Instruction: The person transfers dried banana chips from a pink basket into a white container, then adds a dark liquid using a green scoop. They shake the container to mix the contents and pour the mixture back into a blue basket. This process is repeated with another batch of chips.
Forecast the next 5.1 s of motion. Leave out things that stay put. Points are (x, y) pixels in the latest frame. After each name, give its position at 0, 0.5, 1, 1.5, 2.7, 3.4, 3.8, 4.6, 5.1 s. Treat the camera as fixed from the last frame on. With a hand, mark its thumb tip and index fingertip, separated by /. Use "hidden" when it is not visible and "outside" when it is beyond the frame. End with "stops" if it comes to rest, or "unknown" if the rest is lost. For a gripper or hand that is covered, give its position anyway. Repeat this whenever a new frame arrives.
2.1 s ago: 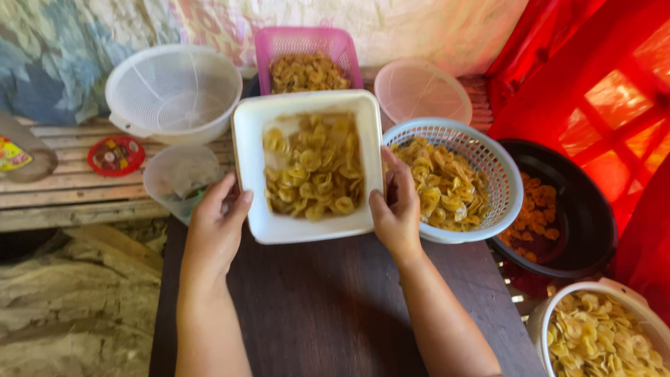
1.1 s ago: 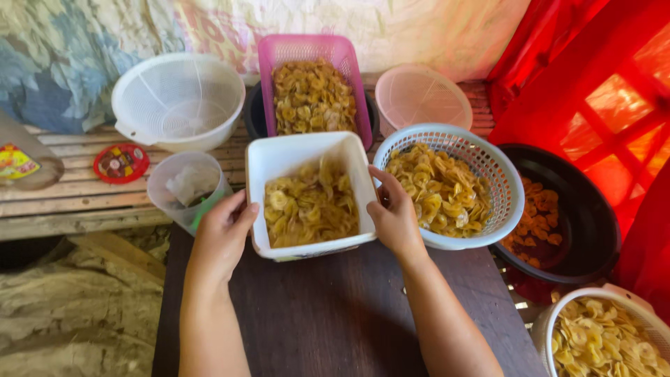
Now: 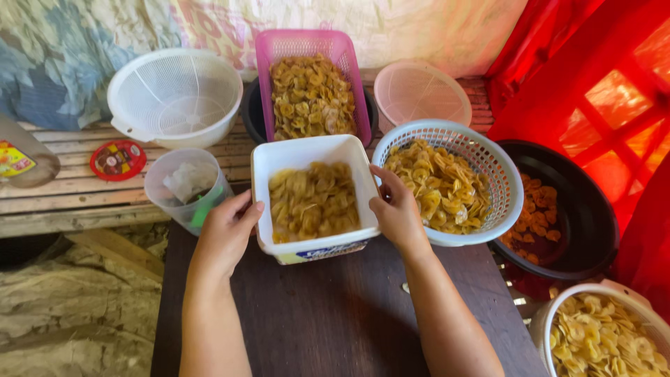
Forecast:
white square plastic container: (316, 198) (311, 182) (315, 166) (317, 176) (314, 169) (314, 193) (318, 168) (313, 176) (316, 188)
batch of coated banana chips: (314, 202) (311, 178) (318, 169) (319, 185) (315, 171) (315, 200) (322, 169) (315, 182) (314, 194)
right hand: (375, 201)/(376, 163) (375, 203)/(377, 163) (379, 196)/(383, 156) (381, 197)/(384, 156) (380, 198)/(384, 156) (377, 199)/(378, 159) (384, 196)/(386, 154) (377, 197)/(380, 156) (379, 198)/(379, 160)

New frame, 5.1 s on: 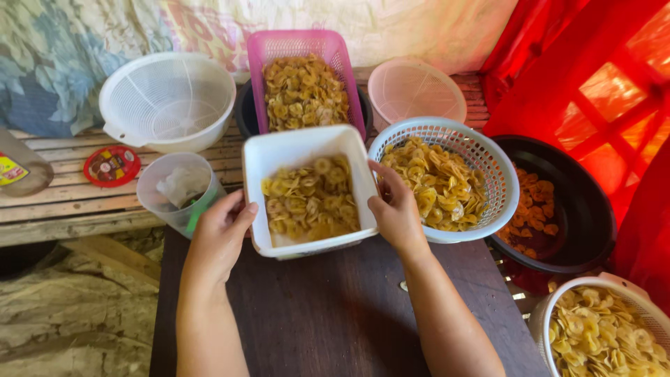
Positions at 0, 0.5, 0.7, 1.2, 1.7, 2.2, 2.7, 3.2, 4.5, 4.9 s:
white square plastic container: (310, 192) (312, 200) (310, 176) (309, 176) (310, 184) (312, 203) (307, 194) (307, 177) (308, 186) (304, 175)
batch of coated banana chips: (309, 198) (309, 195) (315, 178) (315, 180) (311, 197) (309, 206) (310, 189) (312, 180) (308, 201) (305, 177)

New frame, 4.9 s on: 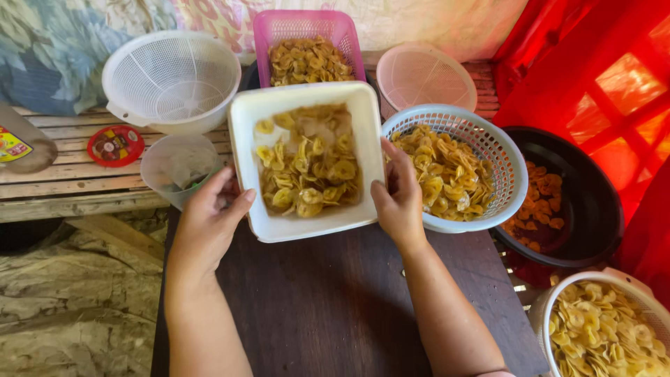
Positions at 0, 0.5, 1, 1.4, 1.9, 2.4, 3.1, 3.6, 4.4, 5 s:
white square plastic container: (307, 161) (309, 162) (309, 175) (305, 161) (303, 163) (307, 167) (301, 180) (302, 162) (306, 159) (303, 171)
batch of coated banana chips: (308, 163) (313, 166) (309, 186) (310, 166) (309, 166) (307, 177) (304, 181) (309, 165) (310, 161) (307, 173)

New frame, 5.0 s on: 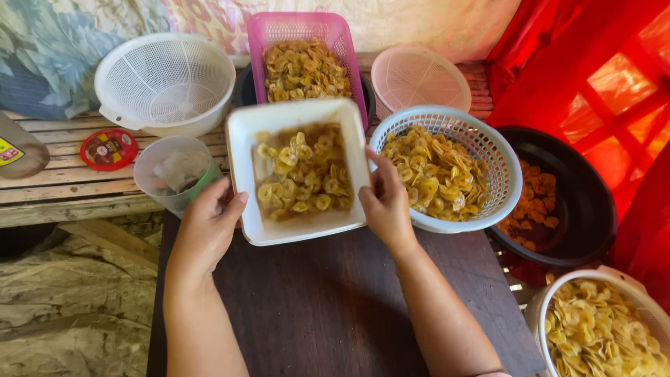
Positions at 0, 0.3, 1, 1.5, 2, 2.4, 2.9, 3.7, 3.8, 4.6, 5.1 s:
white square plastic container: (299, 172) (301, 178) (298, 172) (300, 189) (302, 192) (305, 165) (304, 190) (302, 184) (304, 175) (304, 190) (304, 183)
batch of coated banana chips: (304, 173) (302, 174) (299, 181) (298, 194) (301, 191) (309, 173) (304, 195) (302, 184) (306, 190) (303, 192) (305, 180)

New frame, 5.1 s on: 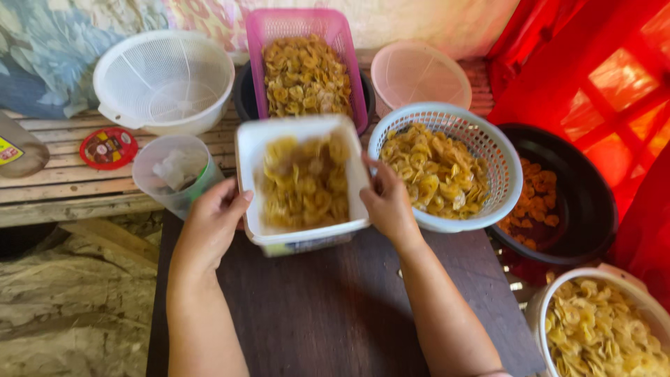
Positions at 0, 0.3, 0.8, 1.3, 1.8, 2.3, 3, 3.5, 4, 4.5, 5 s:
white square plastic container: (304, 184) (307, 187) (301, 176) (306, 156) (307, 168) (306, 181) (302, 161) (302, 166) (304, 181) (306, 185) (304, 190)
batch of coated banana chips: (305, 181) (309, 190) (311, 178) (312, 156) (311, 179) (307, 194) (308, 164) (306, 168) (306, 192) (306, 195) (303, 186)
right hand: (366, 190)/(367, 156) (370, 187)/(371, 153) (367, 191)/(369, 156) (373, 186)/(379, 149) (373, 188)/(375, 151) (368, 190)/(370, 155) (369, 188)/(372, 150) (368, 190)/(371, 153) (366, 193)/(367, 158) stops

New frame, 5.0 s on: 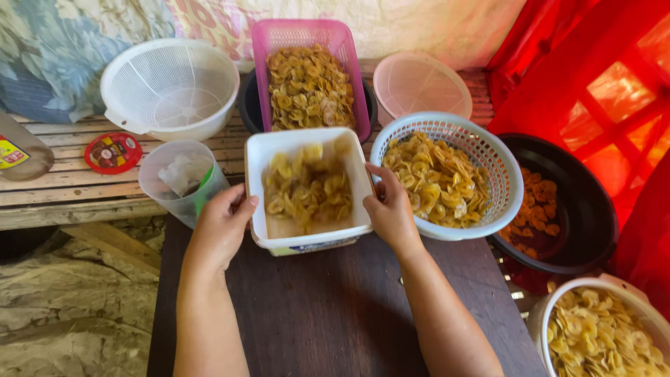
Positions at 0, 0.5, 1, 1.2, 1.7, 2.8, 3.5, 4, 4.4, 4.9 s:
white square plastic container: (310, 191) (309, 178) (310, 179) (352, 129) (536, 81) (535, 113) (536, 117) (561, 137) (560, 134) (574, 132)
batch of coated banana chips: (309, 186) (311, 177) (307, 186) (352, 140) (503, 119) hidden hidden hidden hidden hidden
left hand: (255, 194)/(256, 181) (255, 194)/(255, 183) (253, 194)/(249, 173) (281, 164)/(274, 136) (378, 181)/(359, 165) (380, 186)/(371, 168) (378, 184)/(372, 168) (379, 183)/(372, 167) (379, 182)/(372, 166) (380, 181)/(365, 162)
right hand: (370, 195)/(371, 161) (369, 198)/(373, 162) (370, 186)/(379, 150) (426, 146)/(431, 104) (535, 121)/(539, 75) (555, 169)/(542, 144) (570, 185)/(557, 159) (593, 205)/(592, 181) (590, 204)/(587, 179) (618, 198)/(642, 159)

